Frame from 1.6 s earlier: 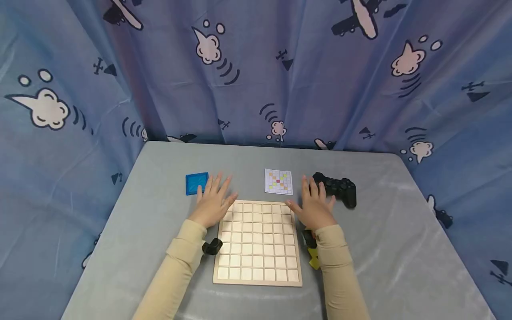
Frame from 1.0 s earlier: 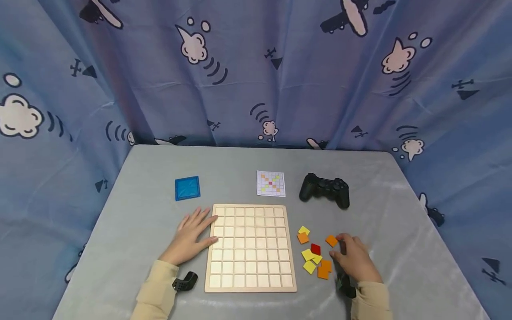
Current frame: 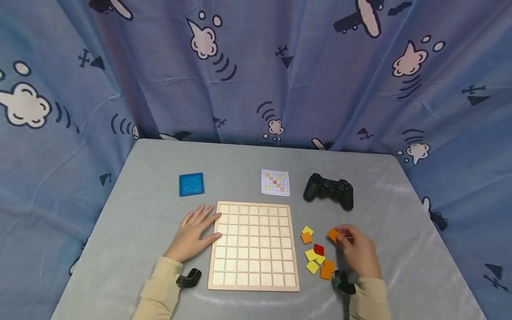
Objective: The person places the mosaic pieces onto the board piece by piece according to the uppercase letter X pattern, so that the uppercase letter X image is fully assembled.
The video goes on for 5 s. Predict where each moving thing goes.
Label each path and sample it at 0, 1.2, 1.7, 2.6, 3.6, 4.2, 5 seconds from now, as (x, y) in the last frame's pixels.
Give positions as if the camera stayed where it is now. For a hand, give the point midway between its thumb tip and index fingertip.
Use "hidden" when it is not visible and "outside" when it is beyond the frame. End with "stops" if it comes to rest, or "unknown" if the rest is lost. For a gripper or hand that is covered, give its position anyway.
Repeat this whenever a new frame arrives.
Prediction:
orange square tile: (333, 235) (236, 216) (232, 219) stops
right hand: (346, 233) (247, 213) (244, 215) (242, 217) (259, 219) (332, 264) (334, 269)

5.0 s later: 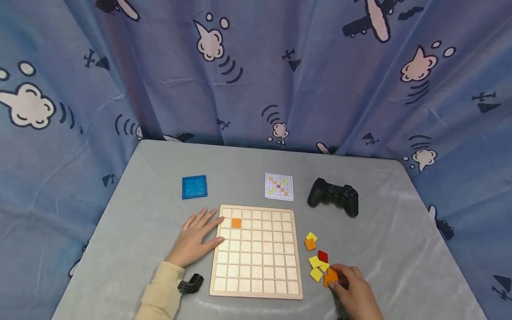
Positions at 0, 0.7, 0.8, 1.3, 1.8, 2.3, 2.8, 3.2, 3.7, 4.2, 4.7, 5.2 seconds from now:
orange square tile: (332, 275) (331, 273) (334, 272) (328, 253) (305, 222) (282, 223) (277, 224) stops
right hand: (338, 276) (340, 272) (344, 271) (339, 247) (316, 219) (295, 220) (288, 221) stops

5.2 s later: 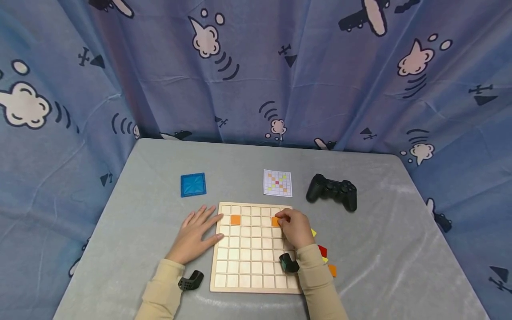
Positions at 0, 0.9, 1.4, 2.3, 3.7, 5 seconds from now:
orange square tile: (333, 270) (333, 270) (333, 270) (331, 270) (326, 253) (254, 230)
right hand: (285, 218) (313, 217) (334, 252) (335, 267) (336, 249) (267, 226)

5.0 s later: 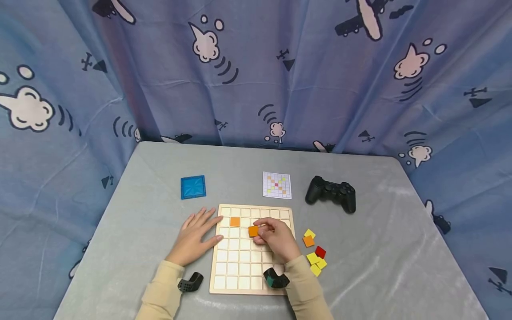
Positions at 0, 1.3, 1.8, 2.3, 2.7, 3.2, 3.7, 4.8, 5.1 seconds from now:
right hand: (266, 227) (254, 231) (254, 231) (254, 231) (268, 229) (330, 249) (328, 258) (333, 260) (337, 257)

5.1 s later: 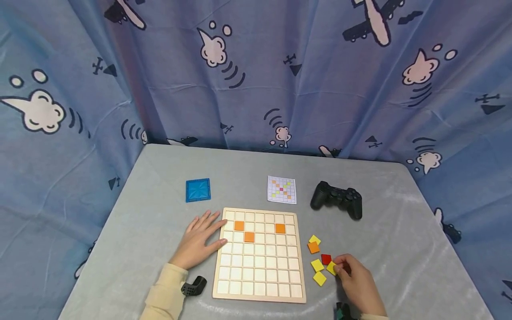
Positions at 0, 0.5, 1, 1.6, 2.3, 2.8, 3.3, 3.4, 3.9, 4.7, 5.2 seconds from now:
yellow square tile: (332, 268) (320, 253) (288, 241) (275, 236) (270, 237) stops
right hand: (343, 264) (330, 249) (299, 238) (285, 234) (281, 234) (281, 235) (279, 235) (278, 235) (279, 236) (289, 235) (277, 237)

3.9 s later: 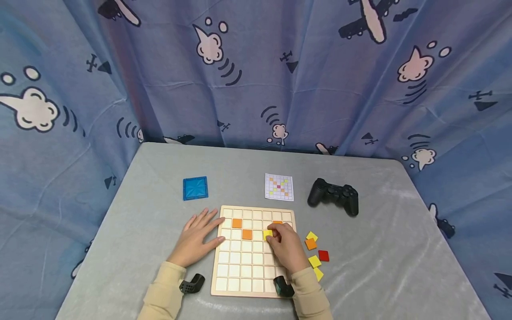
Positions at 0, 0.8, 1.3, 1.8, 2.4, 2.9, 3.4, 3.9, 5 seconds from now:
red square tile: (323, 255) (323, 255) (323, 255) (323, 255) (323, 255) (323, 256) (317, 255) (303, 245) (258, 246)
right hand: (276, 233) (286, 232) (274, 234) (296, 235) (334, 253) (330, 256) (328, 250) (313, 239) (269, 242)

